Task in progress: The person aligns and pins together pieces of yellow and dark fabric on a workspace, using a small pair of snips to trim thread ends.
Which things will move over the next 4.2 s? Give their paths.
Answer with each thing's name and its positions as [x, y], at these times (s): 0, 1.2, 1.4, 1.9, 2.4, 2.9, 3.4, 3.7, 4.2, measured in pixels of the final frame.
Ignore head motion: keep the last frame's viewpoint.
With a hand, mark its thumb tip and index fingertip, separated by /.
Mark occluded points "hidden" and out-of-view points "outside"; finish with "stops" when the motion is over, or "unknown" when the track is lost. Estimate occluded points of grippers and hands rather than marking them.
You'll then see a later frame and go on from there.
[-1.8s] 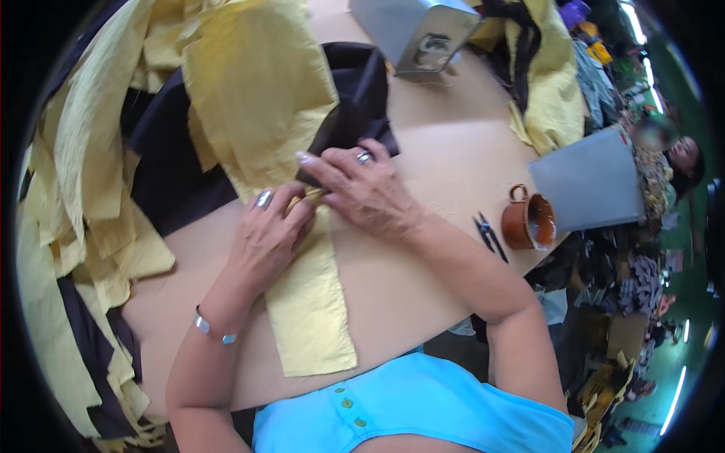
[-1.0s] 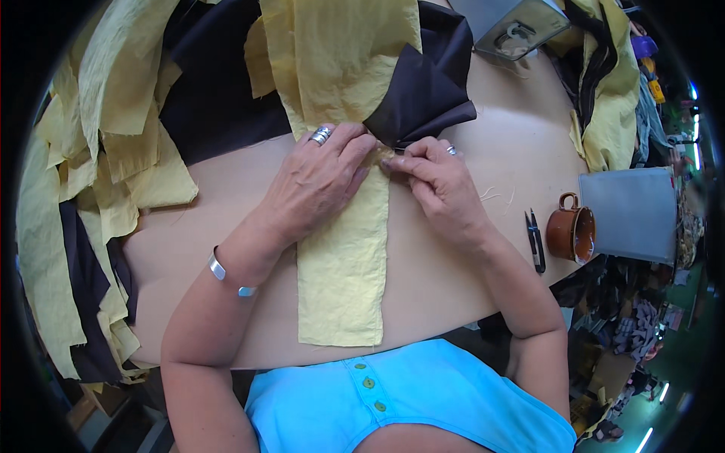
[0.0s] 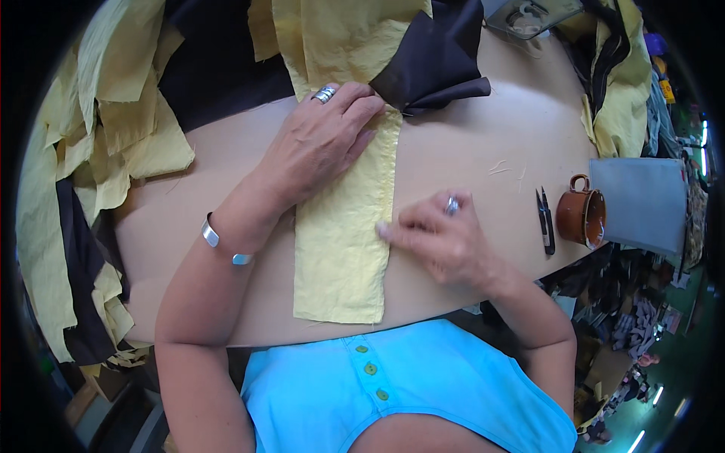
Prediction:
yellow and dark fabric garment: [346, 74] [344, 70] [360, 69] [337, 45] outside outside outside outside outside
left hand: [365, 132]/[379, 106] [367, 127]/[381, 101] [361, 128]/[367, 105] [352, 122]/[352, 92] [363, 47]/[343, 0] [357, 27]/outside unknown
right hand: [415, 243]/[384, 233] [400, 317]/[379, 304] [429, 290]/[399, 285] outside [324, 15]/outside unknown

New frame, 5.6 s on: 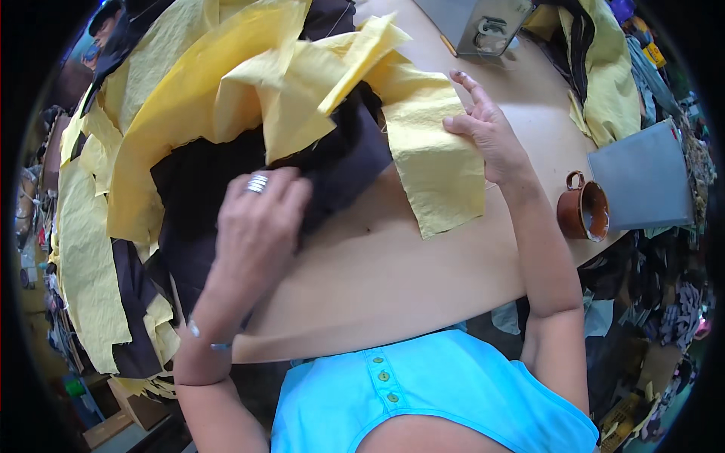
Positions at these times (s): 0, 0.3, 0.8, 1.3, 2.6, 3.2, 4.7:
yellow and dark fabric garment: [294, 130] [296, 138] [299, 145] [306, 150] [335, 135] [341, 103] [340, 98]
left hand: [291, 208]/[305, 191] [413, 190]/[400, 170] [404, 151]/[417, 154] [427, 124]/[455, 117] [393, 153]/[408, 135] [404, 124]/[420, 118] unknown
right hand: [443, 122]/[451, 79] [444, 122]/[448, 84] [420, 186]/[409, 113] [424, 242]/[396, 125] [424, 282]/[411, 230] [423, 207]/[414, 177] [445, 174]/[414, 157]

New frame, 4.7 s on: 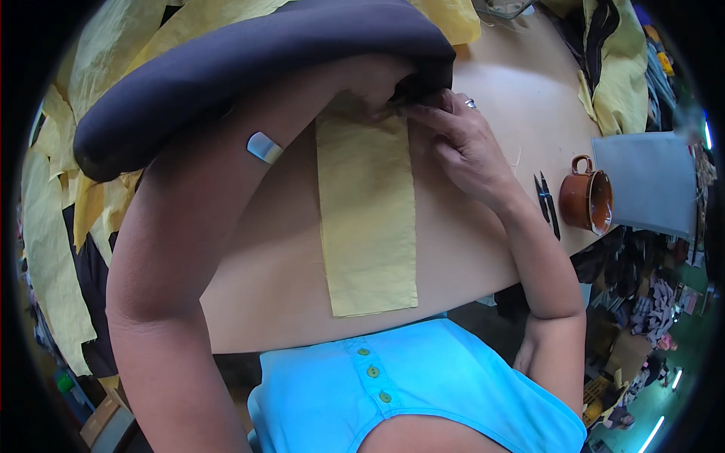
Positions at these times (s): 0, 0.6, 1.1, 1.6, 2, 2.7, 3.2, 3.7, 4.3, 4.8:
yellow and dark fabric garment: [317, 40] [326, 40] [318, 41] [318, 43] [328, 39] [353, 36] [330, 39] [358, 148] [361, 148] [331, 38]
right hand: [439, 137]/[404, 114] [439, 142]/[405, 121] [444, 194]/[409, 186] [443, 223]/[406, 220] [456, 266]/[427, 256] [628, 221]/[605, 208] [454, 268]/[420, 219] [439, 334]/[412, 267] [427, 345]/[418, 285] [419, 233]/[421, 180]

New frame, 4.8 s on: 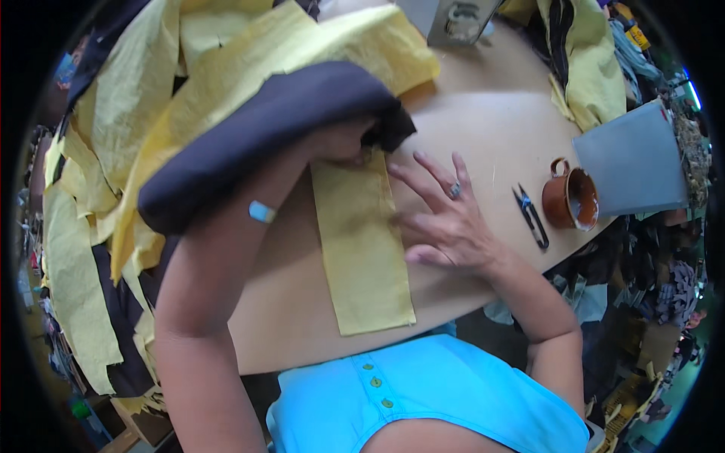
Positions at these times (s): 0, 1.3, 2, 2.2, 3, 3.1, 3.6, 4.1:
yellow and dark fabric garment: [312, 102] [225, 24] stops
yellow and dark fabric garment: [587, 68] [587, 68] [587, 68] [587, 68] [583, 45] [588, 51] [578, 48] [361, 65]
left hand: [350, 156]/[371, 118] [117, 77]/[124, 59] [290, 141]/[296, 107] [299, 146]/[301, 117] [291, 147]/[294, 134] [293, 147]/[296, 134] [293, 147]/[298, 135] [276, 77]/[280, 51]
right hand: [405, 256]/[406, 211] [450, 213]/[450, 175] [495, 83]/[517, 37] [562, 79]/[583, 49] [579, 93]/[588, 62] [578, 95]/[585, 65] unknown

